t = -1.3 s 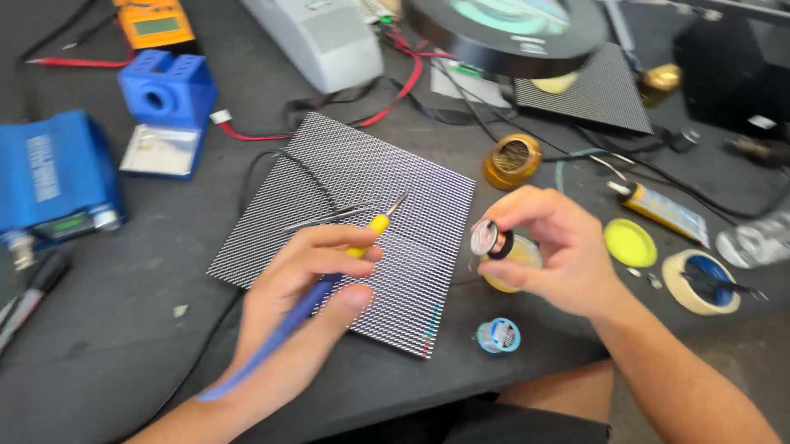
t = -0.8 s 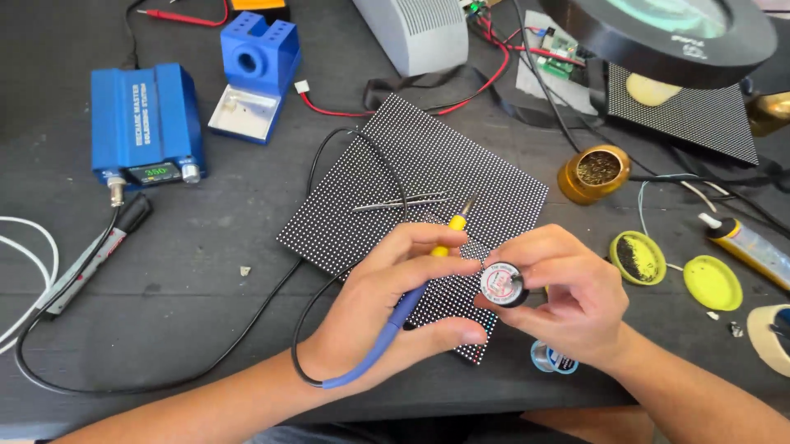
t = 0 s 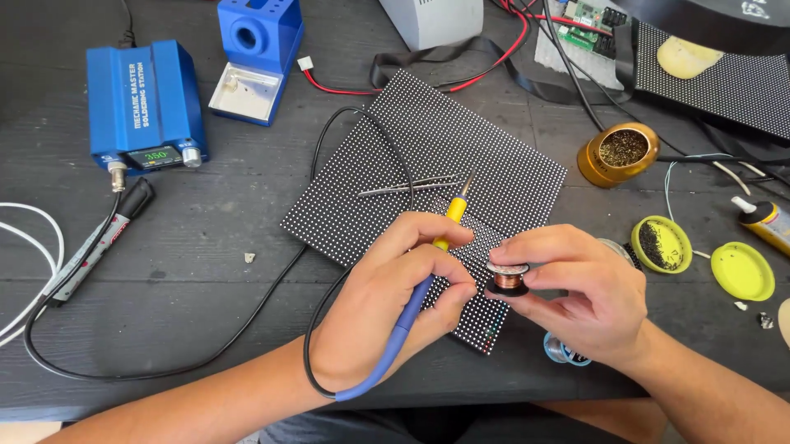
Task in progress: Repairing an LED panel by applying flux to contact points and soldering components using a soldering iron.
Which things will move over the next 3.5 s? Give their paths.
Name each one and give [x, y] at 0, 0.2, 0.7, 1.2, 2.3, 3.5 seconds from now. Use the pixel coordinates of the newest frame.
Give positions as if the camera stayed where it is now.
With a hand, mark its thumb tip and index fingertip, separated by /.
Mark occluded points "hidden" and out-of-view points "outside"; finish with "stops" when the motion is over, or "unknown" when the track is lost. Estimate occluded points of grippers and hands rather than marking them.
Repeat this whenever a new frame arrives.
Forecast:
blue and yellow soldering iron: [437, 249] [438, 249] [443, 255] [450, 254] [417, 233] [422, 212]
small spool of copper wire: [507, 279] [508, 280] [492, 285] [493, 287] [480, 312] [495, 309]
left hand: [468, 289]/[466, 280] [466, 291]/[462, 284] [468, 289]/[462, 289] [470, 286]/[462, 296] [444, 255]/[442, 262] [430, 231]/[430, 229]
right hand: [502, 296]/[534, 279] [509, 298]/[527, 274] [502, 303]/[493, 279] [497, 307]/[503, 291] [501, 315]/[487, 315] [498, 319]/[492, 309]

